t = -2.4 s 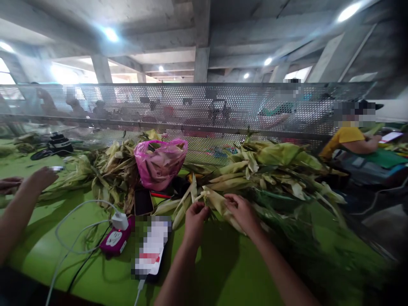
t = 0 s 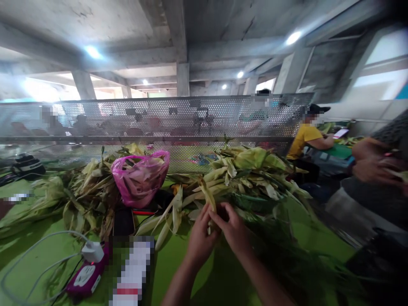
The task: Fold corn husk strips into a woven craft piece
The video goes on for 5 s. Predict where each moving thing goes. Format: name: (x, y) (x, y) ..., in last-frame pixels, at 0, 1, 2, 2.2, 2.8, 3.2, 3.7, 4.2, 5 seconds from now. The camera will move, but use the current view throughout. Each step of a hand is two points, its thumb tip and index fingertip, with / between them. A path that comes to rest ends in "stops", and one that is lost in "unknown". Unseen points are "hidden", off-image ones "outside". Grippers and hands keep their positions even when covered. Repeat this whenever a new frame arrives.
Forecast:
pale corn husk, split into strips: (210, 205) (209, 215) (209, 215) (211, 217) (222, 206) (208, 208) (206, 211) (207, 208) (209, 206)
left hand: (222, 228)/(218, 208) (214, 216)/(211, 203) (211, 216)/(211, 207) (205, 214)/(205, 206) (215, 215)/(209, 202) (215, 214)/(210, 211) (217, 221)/(214, 223) (218, 222)/(216, 223) (218, 222)/(216, 221)
right hand: (211, 211)/(213, 208) (212, 211)/(212, 214) (212, 211)/(213, 209) (215, 210)/(216, 211) (225, 205)/(222, 202) (223, 210)/(218, 209) (220, 224)/(218, 223) stops

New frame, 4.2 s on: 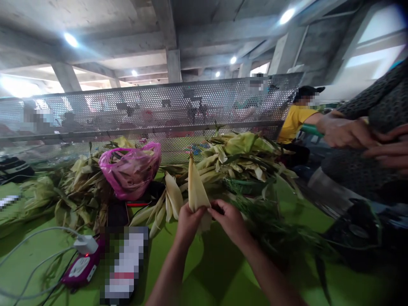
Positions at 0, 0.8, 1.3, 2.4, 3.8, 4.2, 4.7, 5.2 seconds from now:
pale corn husk, split into strips: (198, 194) (199, 192) (204, 190) (128, 196) (204, 194) (207, 194) (209, 195) (136, 186)
left hand: (207, 206)/(206, 207) (208, 206)/(207, 205) (211, 209)/(211, 207) (135, 194)/(129, 194) (209, 206)/(208, 205) (208, 207)/(207, 207) (212, 208)/(211, 210) (140, 188)/(138, 188)
right hand: (209, 208)/(206, 207) (210, 207)/(206, 205) (212, 209)/(212, 210) (273, 192)/(277, 198) (211, 207)/(210, 209) (212, 208)/(209, 208) (211, 209)/(211, 209) (248, 193)/(251, 198)

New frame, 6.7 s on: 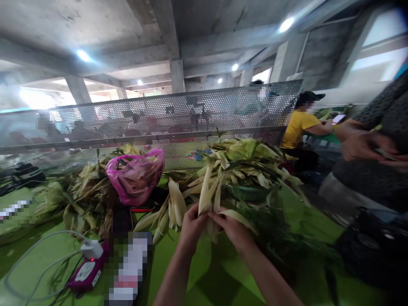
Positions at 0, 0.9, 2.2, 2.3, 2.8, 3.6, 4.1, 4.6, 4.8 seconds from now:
pale corn husk, split into strips: (208, 198) (213, 202) (209, 199) (212, 197) (209, 196) (215, 198) (214, 206) (245, 212) (260, 217)
left hand: (209, 212)/(209, 207) (203, 205)/(201, 206) (209, 208)/(212, 214) (212, 209)/(213, 214) (210, 211)/(208, 218) (211, 211)/(208, 218) (179, 194)/(180, 200) (159, 195)/(160, 193) (159, 201)/(159, 199)
right hand: (210, 213)/(207, 209) (223, 206)/(224, 209) (216, 211)/(216, 209) (216, 210)/(215, 208) (215, 209)/(216, 209) (215, 213)/(215, 212) (228, 206)/(230, 209) (245, 204)/(250, 210) (261, 208)/(265, 212)

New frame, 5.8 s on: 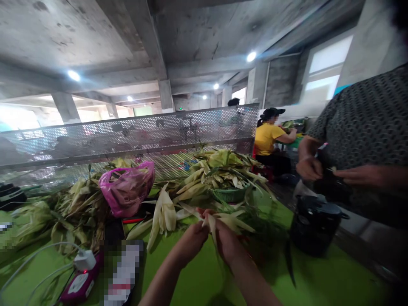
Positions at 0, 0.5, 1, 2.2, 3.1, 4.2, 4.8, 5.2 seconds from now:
pale corn husk, split into strips: (213, 224) (207, 219) (185, 222) (197, 209) (202, 216) (201, 221) (203, 209) (203, 206)
left hand: (212, 227)/(215, 232) (222, 234)/(221, 237) (190, 210)/(195, 205) (201, 209)/(204, 212) (203, 211)/(207, 219) (204, 211)/(209, 218) (198, 212)/(210, 223) (199, 219)/(203, 232)
right hand: (209, 212)/(207, 213) (196, 202)/(194, 206) (199, 229)/(199, 218) (202, 206)/(203, 208) (204, 208)/(205, 208) (202, 210)/(198, 200) (207, 188)/(207, 188) (206, 184)/(206, 185)

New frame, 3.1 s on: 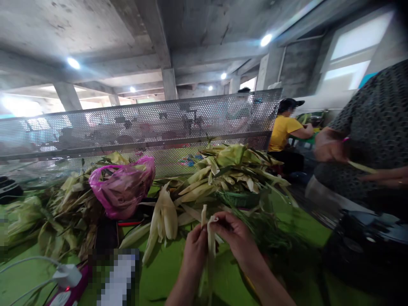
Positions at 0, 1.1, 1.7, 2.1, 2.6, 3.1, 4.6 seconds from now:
pale corn husk, split into strips: (208, 229) (208, 237) (211, 222) (212, 219) (175, 207) (172, 205) (178, 206)
left hand: (210, 224)/(214, 231) (212, 226)/(218, 232) (204, 226)/(219, 241) (206, 236)/(211, 253) (179, 224)/(177, 232) (177, 224)/(176, 232) (180, 225)/(181, 234)
right hand: (212, 221)/(213, 221) (209, 223)/(205, 209) (217, 195)/(217, 194) (216, 191)/(215, 191) (266, 231)/(263, 231) (272, 237)/(265, 238) (257, 232)/(249, 231)

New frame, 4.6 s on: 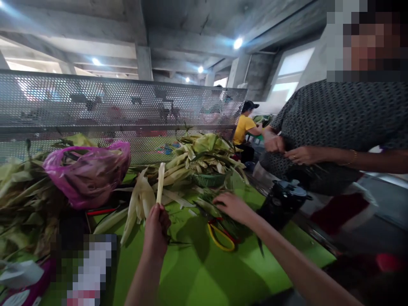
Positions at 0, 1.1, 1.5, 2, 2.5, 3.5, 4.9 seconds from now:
pale corn husk, split into strips: (160, 186) (165, 186) (167, 187) (184, 186) (200, 186) (145, 179) (144, 177)
scissors with yellow and red handles: (221, 234) (221, 234) (221, 234) (221, 234) (221, 234) (221, 234) (228, 222)
right hand: (223, 202)/(217, 202) (218, 194)/(215, 195) (227, 201)/(218, 202) (216, 196)/(216, 196) (214, 205)/(209, 204) (232, 216)/(225, 205) (219, 222)/(221, 210)

